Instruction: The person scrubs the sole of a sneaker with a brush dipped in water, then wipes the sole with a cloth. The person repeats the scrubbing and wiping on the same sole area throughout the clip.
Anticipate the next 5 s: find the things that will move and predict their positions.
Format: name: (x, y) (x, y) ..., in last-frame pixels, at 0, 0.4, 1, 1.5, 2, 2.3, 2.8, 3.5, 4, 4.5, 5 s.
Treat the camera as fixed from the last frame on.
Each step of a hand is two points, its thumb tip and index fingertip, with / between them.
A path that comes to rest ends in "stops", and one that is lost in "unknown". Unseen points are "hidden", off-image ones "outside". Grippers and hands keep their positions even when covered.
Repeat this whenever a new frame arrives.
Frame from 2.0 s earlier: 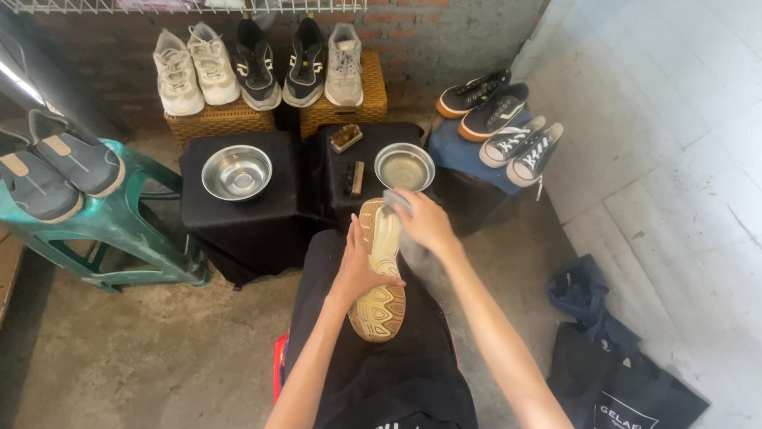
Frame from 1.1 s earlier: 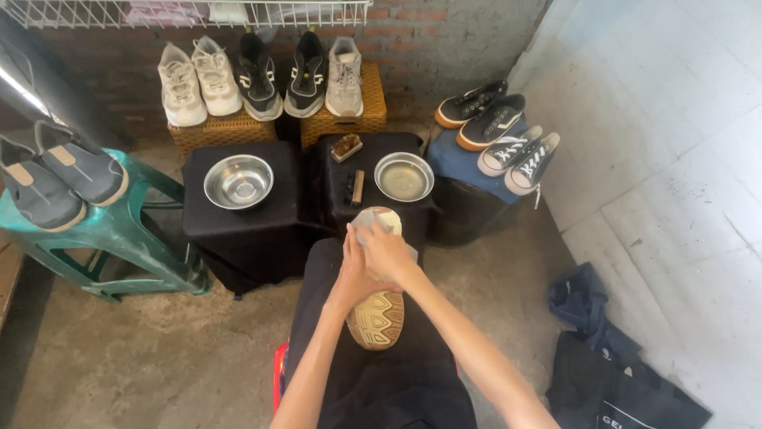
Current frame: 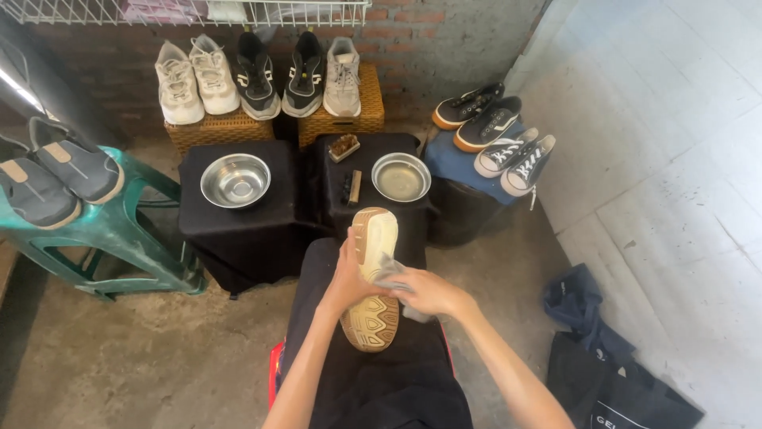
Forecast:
sneaker with cream and brown sole: (371, 280) (366, 277) (374, 228) (379, 230) (377, 248) (370, 250) (358, 251) (358, 243) (363, 240) stops
gray cloth: (398, 281) (380, 351) (398, 375) stops
black-bristled wooden brush: (351, 187) (351, 187) (351, 187) (351, 187) (351, 187) (351, 187) (351, 187) (358, 164) (372, 137) (401, 160) (399, 156)
left hand: (398, 299)/(348, 226) (397, 258)/(346, 215) (386, 259)/(420, 206) (390, 265)/(420, 270) (359, 270)/(413, 287) (351, 221)/(360, 175) (349, 219)/(336, 188) (346, 218)/(329, 188) (352, 218)/(343, 189) (361, 225)/(348, 186) (362, 230)/(352, 193)
right hand: (390, 289)/(378, 282) (390, 365)/(358, 358) (434, 214)/(438, 188) (398, 215)/(400, 203) (392, 239)/(386, 223) (381, 256)/(385, 226) (381, 230)/(377, 219) (349, 189)/(349, 169) (359, 174)/(378, 141) (387, 184)/(407, 161) (386, 175)/(409, 148)

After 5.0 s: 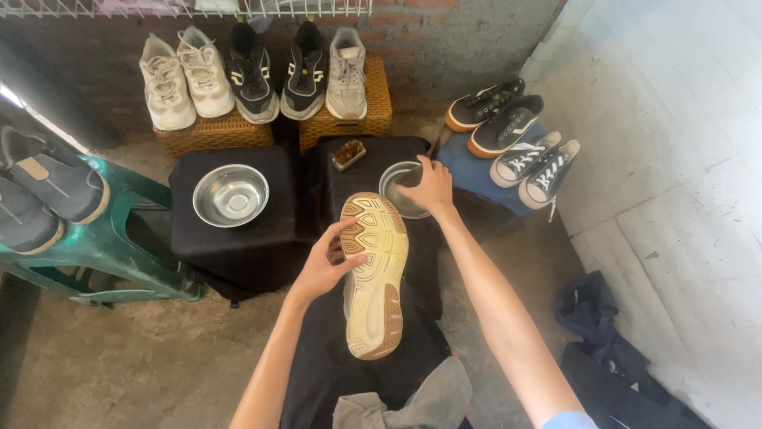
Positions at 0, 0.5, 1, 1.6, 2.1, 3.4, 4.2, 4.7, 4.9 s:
sneaker with cream and brown sole: (374, 275) (375, 277) (373, 279) (374, 279) (375, 280) (377, 289) (385, 289) stops
black-bristled wooden brush: (411, 179) (417, 183) (421, 178) (418, 192) (426, 210) (368, 294) (384, 244) (373, 282) (386, 244)
left hand: (368, 262)/(358, 218) (372, 266)/(358, 215) (370, 267)/(354, 214) (369, 268)/(355, 216) (370, 284)/(358, 219) (377, 313)/(352, 219) (385, 312)/(361, 219) stops
right hand: (394, 187)/(419, 157) (398, 188)/(426, 163) (404, 182)/(432, 157) (399, 200)/(424, 175) (405, 221)/(429, 183) (361, 306)/(353, 260) (370, 257)/(373, 208) (359, 287)/(367, 236) (368, 256)/(380, 208)

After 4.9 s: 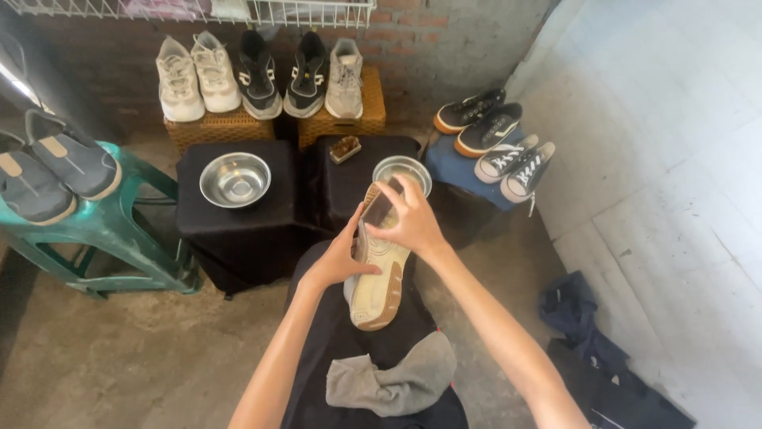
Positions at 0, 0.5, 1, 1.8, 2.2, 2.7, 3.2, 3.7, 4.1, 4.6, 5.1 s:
black-bristled wooden brush: (382, 204) (375, 243) (408, 204) (387, 241) (379, 250) (413, 229) (401, 239) (381, 251) (391, 239) (411, 212) (391, 252)
left hand: (383, 275)/(364, 197) (374, 273)/(365, 201) (379, 277)/(365, 204) (379, 274)/(367, 203) (373, 275)/(364, 206) (384, 278)/(371, 208) (382, 277)/(370, 211) (376, 275)/(371, 212) (381, 276)/(368, 211) stops
right hand: (364, 229)/(377, 184) (364, 274)/(362, 226) (390, 221)/(408, 181) (366, 263)/(374, 222) (359, 272)/(371, 233) (393, 235)/(416, 211) (379, 250)/(399, 224) (358, 269)/(379, 238) (368, 258)/(385, 220) (398, 232)/(408, 193) (384, 283)/(371, 247)

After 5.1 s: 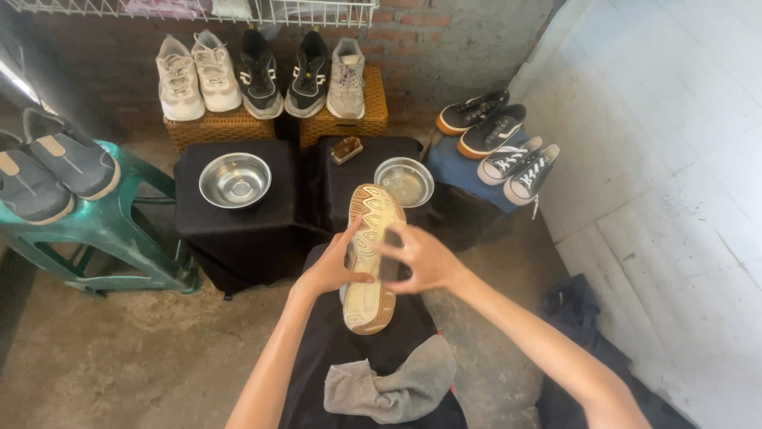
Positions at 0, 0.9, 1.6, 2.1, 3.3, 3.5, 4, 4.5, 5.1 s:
black-bristled wooden brush: (389, 256) (400, 224) (397, 243) (407, 206) (385, 245) (394, 212) (386, 208) (373, 238) (380, 210)
right hand: (382, 288)/(369, 251) (391, 254)/(387, 215) (388, 272)/(377, 235) (393, 225)/(401, 188) (375, 276)/(368, 233) (376, 235)/(379, 192) (370, 227)/(377, 185) (364, 271)/(354, 227) (355, 227)/(371, 187)

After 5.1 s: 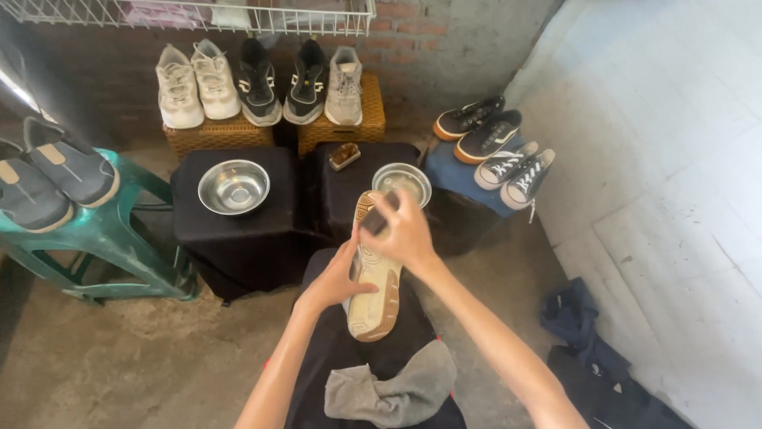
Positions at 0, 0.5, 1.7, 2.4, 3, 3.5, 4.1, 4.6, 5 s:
black-bristled wooden brush: (379, 214) (374, 209) (373, 194) (369, 194) (367, 212) (379, 190) (378, 182) (364, 199) (359, 209)
right hand: (354, 232)/(370, 193) (360, 234)/(361, 190) (361, 220)/(366, 175) (359, 228)/(357, 178) (366, 245)/(348, 199) (367, 211)/(375, 170) (365, 199)/(376, 167) (351, 223)/(356, 185) (349, 240)/(351, 199)

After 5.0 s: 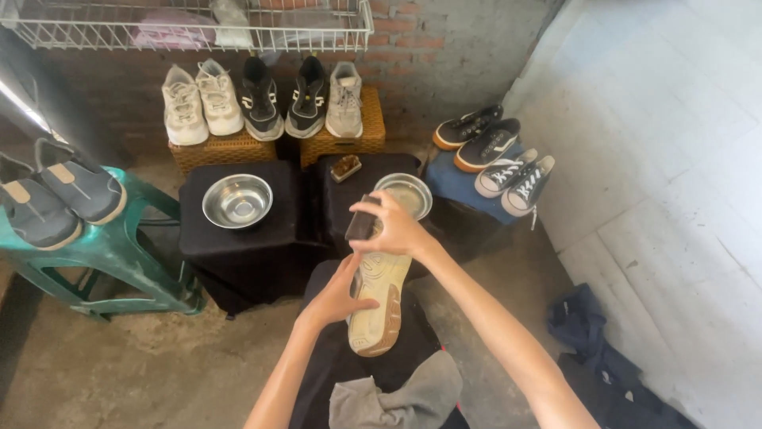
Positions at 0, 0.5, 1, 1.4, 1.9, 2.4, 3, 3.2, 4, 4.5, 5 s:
black-bristled wooden brush: (361, 222) (376, 194) (369, 218) (368, 228) (372, 213) (397, 204) (392, 218) (387, 236) (378, 239) (397, 192) (378, 218)
left hand: (382, 310)/(360, 248) (382, 309)/(369, 242) (384, 309)/(373, 251) (383, 307)/(369, 256) (384, 308)/(380, 254) (383, 306)/(385, 257) (386, 306)/(381, 253) (385, 307)/(366, 238) stops
right hand: (351, 252)/(352, 212) (361, 215)/(372, 182) (356, 245)/(361, 204) (356, 260)/(355, 216) (360, 241)/(362, 200) (379, 218)/(396, 188) (378, 240)/(386, 200) (375, 269)/(376, 224) (368, 272)/(361, 226) (380, 204)/(396, 181) (364, 240)/(371, 205)

